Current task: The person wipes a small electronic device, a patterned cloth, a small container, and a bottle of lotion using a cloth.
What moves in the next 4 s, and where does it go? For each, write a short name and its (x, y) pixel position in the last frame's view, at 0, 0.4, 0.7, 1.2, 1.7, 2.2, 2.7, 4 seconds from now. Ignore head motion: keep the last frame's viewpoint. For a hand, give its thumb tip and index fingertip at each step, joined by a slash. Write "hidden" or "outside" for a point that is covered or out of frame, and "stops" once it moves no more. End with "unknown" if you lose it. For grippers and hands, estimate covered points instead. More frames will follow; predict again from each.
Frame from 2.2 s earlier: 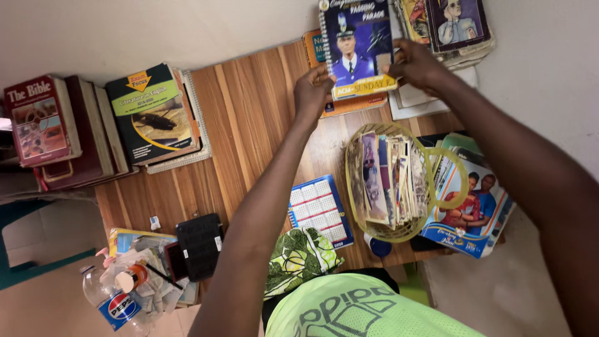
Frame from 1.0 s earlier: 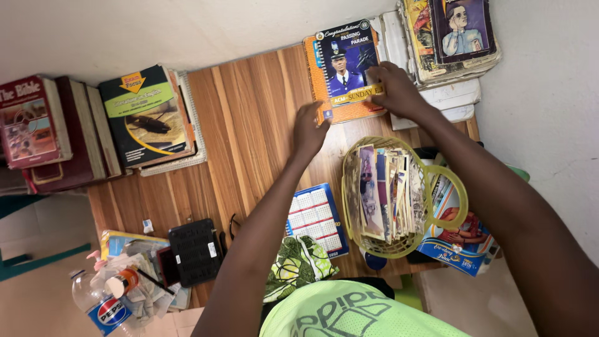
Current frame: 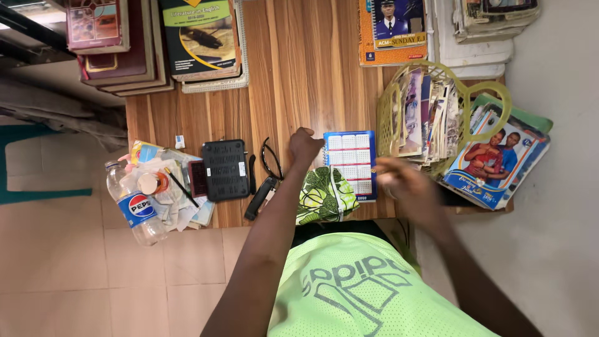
blue Ibeto 2026 calendar notebook: (350, 166) (350, 158) (341, 143) (258, 137) (256, 164) (277, 196) (276, 183) (248, 159)
green patterned cloth: (325, 194) (315, 197) (310, 203) (311, 187) (263, 186) (245, 154) (262, 164) (306, 177)
left hand: (321, 141)/(312, 135) (332, 149)/(325, 145) (329, 136)/(322, 125) (247, 137)/(246, 124) (241, 167)/(259, 151) (225, 174)/(266, 150) (244, 163)/(275, 150) (211, 157)/(236, 140)
right hand: (383, 180)/(380, 163) (338, 188)/(348, 168) (324, 195)/(334, 174) (329, 194)/(329, 178) (279, 187)/(280, 167) (265, 159)/(235, 143) (265, 178)/(261, 149) (291, 164)/(295, 131)

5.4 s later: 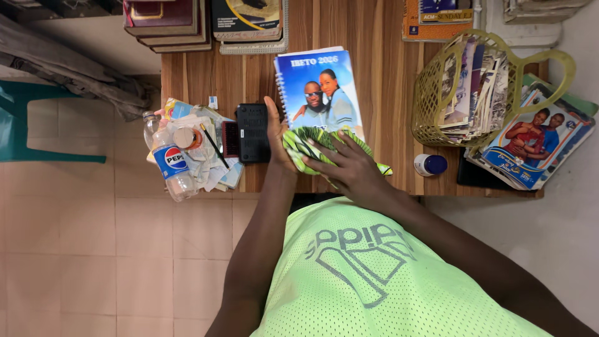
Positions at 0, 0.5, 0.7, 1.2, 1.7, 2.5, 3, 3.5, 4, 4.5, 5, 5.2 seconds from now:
blue Ibeto 2026 calendar notebook: (318, 103) (350, 126) (342, 122) (327, 104) (327, 100) outside outside outside outside stops
green patterned cloth: (323, 150) (355, 51) (325, 86) (374, 103) (368, 162) (363, 154) stops
yellow-green basket of photos: (466, 89) (466, 89) (466, 89) (466, 89) (466, 89) (466, 89) (466, 89) (466, 89) (466, 89) (466, 89) (464, 102) (462, 103)
left hand: (268, 102)/(317, 95) (318, 114)/(352, 114) (304, 109)/(338, 104) (300, 109)/(326, 104) (304, 110)/(315, 103) (430, 8)/outside (426, 7)/outside (429, 14)/outside (431, 2)/outside (424, 63)/(425, 62) (442, 116)/(443, 87) (433, 119)/(445, 106)
right hand: (325, 173)/(305, 155) (348, 80)/(346, 52) (324, 125)/(318, 95) (369, 118)/(369, 93) (372, 147)/(375, 128) (525, 13)/outside outside (460, 19)/(469, 1) outside (595, 52)/(568, 52) (507, 113)/(507, 102) (505, 118)/(499, 112)

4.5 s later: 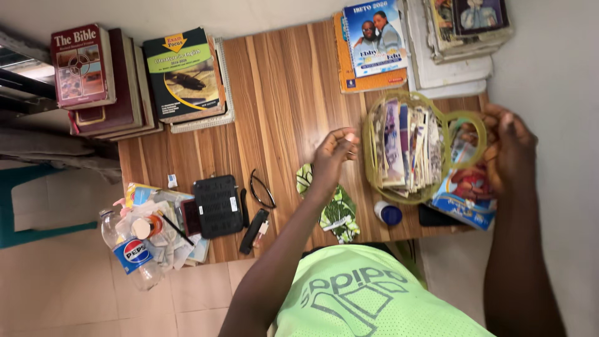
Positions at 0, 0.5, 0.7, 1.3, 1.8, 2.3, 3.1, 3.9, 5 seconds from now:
yellow-green basket of photos: (404, 147) (402, 158) (399, 159) (407, 118) (399, 55) (392, 32) (390, 31) (392, 82) (392, 82)
left hand: (351, 138)/(355, 132) (379, 184)/(374, 158) (372, 186)/(382, 171) (378, 136)/(391, 136) (371, 52)/(385, 45) (366, 26)/(379, 21) (363, 39)/(354, 15) (325, 199)/(326, 187) (280, 277)/(286, 263)
right hand: (507, 114)/(487, 109) (440, 173)/(440, 160) (439, 179)/(433, 172) (455, 136)/(449, 132) (447, 39)/(443, 39) (437, 5)/(431, 6) (421, 44)/(446, 18) (394, 210)/(396, 198) (360, 291)/(373, 280)

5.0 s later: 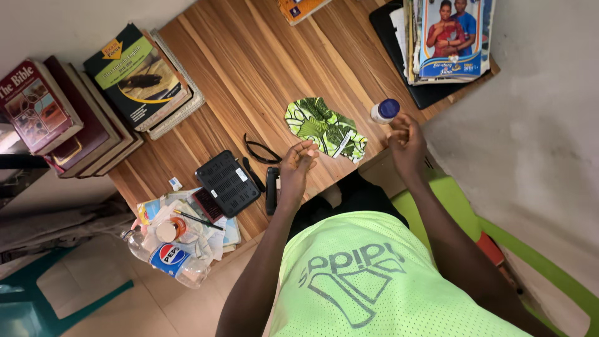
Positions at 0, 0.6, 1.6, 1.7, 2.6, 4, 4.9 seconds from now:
green patterned cloth: (325, 129) (333, 113) (352, 109) stops
black sunglasses: (261, 150) (261, 150) (279, 123) (280, 123) (258, 174) (276, 165) (347, 149)
left hand: (310, 152)/(310, 143) (281, 187)/(279, 177) (263, 220)/(259, 211) (264, 216)/(260, 208) (245, 196)/(238, 186) (270, 187)/(265, 171) (355, 165)/(353, 153)
right hand: (390, 137)/(397, 118) (316, 146)/(310, 136) (283, 145)/(284, 133) (283, 143)/(285, 134) (282, 152)/(276, 139) (277, 160)/(277, 154) (363, 170)/(359, 155)

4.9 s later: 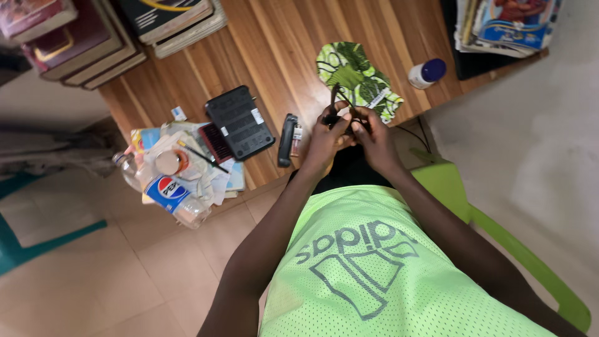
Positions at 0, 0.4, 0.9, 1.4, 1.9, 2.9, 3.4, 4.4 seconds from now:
green patterned cloth: (357, 80) (357, 80) (357, 80) (357, 80) (352, 53) (350, 66) (302, 157) (309, 140)
black sunglasses: (341, 106) (403, 91) outside outside (397, 33) stops
slim black handheld device: (286, 140) (286, 140) (286, 140) (286, 140) (286, 140) (286, 134) (249, 174) (280, 193)
small clear pinkish bottle: (297, 139) (297, 139) (297, 139) (297, 139) (297, 139) (295, 144) (261, 174) (290, 186)
left hand: (347, 117)/(347, 106) (400, 117)/(386, 84) (368, 96)/(358, 89) (338, 109)/(331, 105) (308, 140)/(301, 136) (297, 156)/(277, 144) (265, 184)/(242, 179) (301, 186)/(286, 192)
right hand: (354, 124)/(353, 108) (408, 114)/(412, 104) (435, 20)/(449, 6) (415, 16)/outside (360, 79)/(345, 59) (350, 91)/(348, 58) (334, 153)/(313, 148) (335, 129)/(330, 130)

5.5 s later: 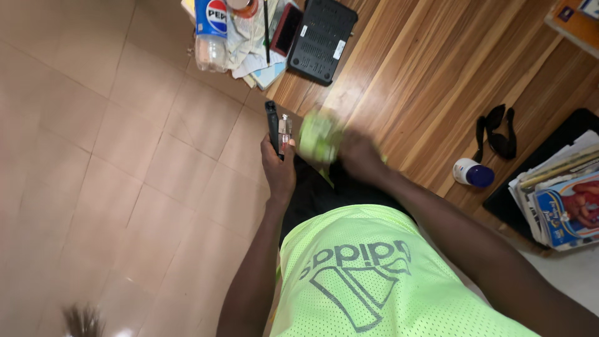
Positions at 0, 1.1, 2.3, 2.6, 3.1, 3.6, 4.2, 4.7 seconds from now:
green patterned cloth: (321, 137) (534, 44) (546, 8) stops
slim black handheld device: (273, 128) (319, 100) (363, 92) (373, 115) (428, 136) (467, 119) stops
small clear pinkish bottle: (285, 132) (326, 110) (377, 129) (364, 137) (405, 148) (424, 134) (448, 128) (448, 128)
black vented electronic box: (321, 41) (321, 41) (321, 41) (321, 41) (321, 41) (321, 41) (321, 41) (308, 31)
left hand: (291, 140)/(278, 132) (328, 121)/(317, 108) (337, 118)/(354, 93) (344, 135)/(367, 112) (345, 124)/(360, 103) (349, 117)/(360, 103) (305, 89)/(301, 84) (301, 64)/(300, 67)
right hand: (346, 155)/(335, 145) (490, 69)/(506, 51) (369, 126)/(376, 120) (358, 123)/(360, 123) (434, 138)/(423, 136) (417, 134)/(433, 129) (394, 107)/(405, 89) (351, 103)/(356, 88)

